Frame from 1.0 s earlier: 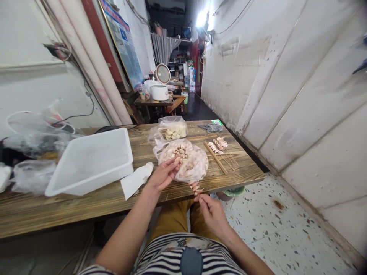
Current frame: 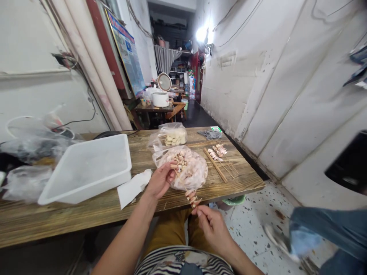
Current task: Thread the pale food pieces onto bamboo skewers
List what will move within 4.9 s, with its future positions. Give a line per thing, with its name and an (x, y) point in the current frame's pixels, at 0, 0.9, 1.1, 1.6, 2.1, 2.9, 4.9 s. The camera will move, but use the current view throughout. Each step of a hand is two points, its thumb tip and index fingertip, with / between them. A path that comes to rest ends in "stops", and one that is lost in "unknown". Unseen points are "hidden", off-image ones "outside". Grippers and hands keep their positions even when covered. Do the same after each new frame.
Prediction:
bamboo skewer loaded with pale pieces: (192, 197) (189, 199) (190, 198) (190, 199) (189, 199) (188, 201) (186, 205)
left hand: (171, 164)/(176, 163) (169, 167)/(172, 164) (169, 167)/(171, 163) (170, 169)/(171, 164) (169, 168)/(170, 163) (168, 170)/(172, 166) (171, 172)/(172, 168)
right hand: (198, 211)/(192, 215) (196, 213)/(188, 217) (196, 212)/(189, 218) (196, 213)/(190, 220) (196, 212)/(190, 219) (196, 214)/(189, 218) (193, 224)/(185, 222)

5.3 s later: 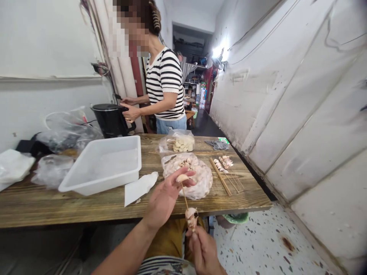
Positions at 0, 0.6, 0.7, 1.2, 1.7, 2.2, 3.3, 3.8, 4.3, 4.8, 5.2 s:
pale food piece: (182, 178) (175, 180) (174, 180) (179, 184) (194, 196) (192, 201) (187, 204) (189, 204) hidden hidden hidden
left hand: (176, 183)/(186, 173) (170, 181)/(178, 178) (171, 182)/(178, 178) (175, 185)/(182, 180) (186, 193)/(195, 189) (189, 196)/(201, 196) (184, 195)/(192, 197) (182, 193)/(195, 195) (190, 205)/(198, 203) (189, 204)/(196, 206) (181, 195)/(188, 198)
right hand: (192, 238)/(184, 239) (191, 240)/(183, 246) (191, 240)/(183, 245) (194, 238)/(186, 241) (198, 231)/(191, 229) (197, 226)/(193, 238) (192, 232)/(184, 236) (193, 232)/(185, 235) (195, 230)/(188, 241) (192, 233)/(186, 241) (191, 238)/(182, 239)

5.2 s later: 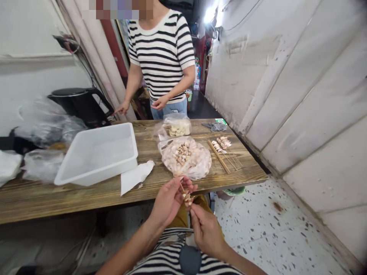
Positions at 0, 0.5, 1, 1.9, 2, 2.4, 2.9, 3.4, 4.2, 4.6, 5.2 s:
bamboo skewer loaded with pale pieces: (187, 198) (192, 190) (189, 190) (187, 191) (185, 183) (189, 182) (193, 181) (204, 176) (206, 175) (205, 177) (199, 176)
left hand: (180, 178)/(188, 179) (192, 188)/(199, 188) (186, 185)/(196, 182) (185, 186)/(193, 182) (191, 192)/(199, 188) (195, 200)/(202, 197) (186, 187)/(190, 180) (180, 159)/(180, 160) (188, 154)/(188, 155) (182, 147)/(183, 148) (185, 152)/(185, 150)
right hand: (194, 214)/(185, 215) (197, 205)/(189, 206) (196, 208)/(188, 210) (195, 211)/(187, 214) (195, 209)/(187, 211) (197, 207)/(189, 208) (199, 205)/(191, 203) (209, 197)/(203, 195) (210, 199)/(204, 197) (209, 200)/(204, 198) (206, 200)/(200, 198)

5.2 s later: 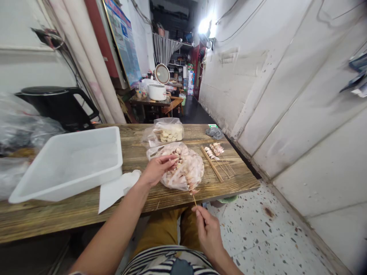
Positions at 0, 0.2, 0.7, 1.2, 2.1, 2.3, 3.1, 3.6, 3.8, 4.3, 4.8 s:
bamboo skewer loaded with pale pieces: (191, 186) (188, 186) (185, 189) (185, 191) (185, 190) (181, 190) (180, 193) (185, 188) (200, 182) (220, 157) (215, 151)
pale food piece: (174, 157) (172, 162) (172, 165) (173, 166) (175, 167) (173, 163) (172, 169) (180, 175) (195, 172) hidden hidden
left hand: (176, 160)/(176, 157) (176, 163)/(177, 161) (175, 164)/(172, 164) (174, 166)/(174, 165) (174, 168)/(174, 164) (172, 164)/(177, 163) (172, 169)/(178, 167) (172, 174)/(177, 168) (169, 180)/(170, 176) (148, 198)/(150, 185) (155, 209)/(156, 203)
right hand: (198, 213)/(192, 210) (196, 215)/(190, 211) (194, 217)/(187, 213) (194, 219)/(186, 213) (191, 219)/(183, 211) (188, 221)/(180, 212) (189, 225)/(181, 216) (193, 217)/(185, 211) (207, 205)/(201, 200) (228, 174)/(226, 177) (216, 167)/(217, 168)

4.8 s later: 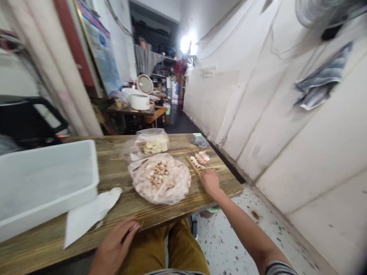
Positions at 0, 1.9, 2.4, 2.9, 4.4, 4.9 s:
thin bamboo skewer: hidden (181, 205) (180, 208) (177, 206) (173, 206) (174, 206)
left hand: (140, 229)/(142, 222) (164, 175)/(165, 177) (163, 174)/(165, 173) (161, 178)/(161, 174) (161, 181)/(162, 178) (163, 182)/(163, 179)
right hand: (204, 175)/(205, 176) (192, 233)/(185, 223) (188, 230)/(181, 224) (184, 220)/(177, 210) (183, 225)/(175, 213) (181, 223)/(175, 213)

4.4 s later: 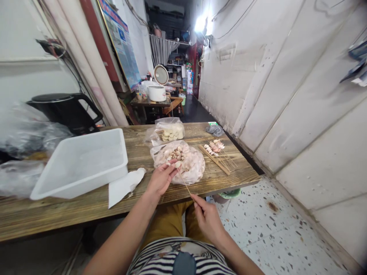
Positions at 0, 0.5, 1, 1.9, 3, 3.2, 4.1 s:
thin bamboo skewer: (187, 187) (187, 187) (188, 185) (187, 184) (200, 178) (198, 182) (187, 187)
pale food piece: (178, 164) (179, 165) (180, 165) (181, 168) (200, 181) (199, 186) (189, 191)
left hand: (176, 165)/(176, 162) (177, 166)/(177, 163) (178, 166)/(179, 161) (179, 168)/(181, 166) (176, 162)/(178, 156) (178, 155)/(181, 156) (175, 162)/(177, 165)
right hand: (196, 204)/(189, 193) (194, 202)/(188, 193) (195, 200)/(188, 191) (196, 203)/(188, 195) (201, 189)/(195, 191) (201, 194)/(195, 197) (192, 199)/(186, 202)

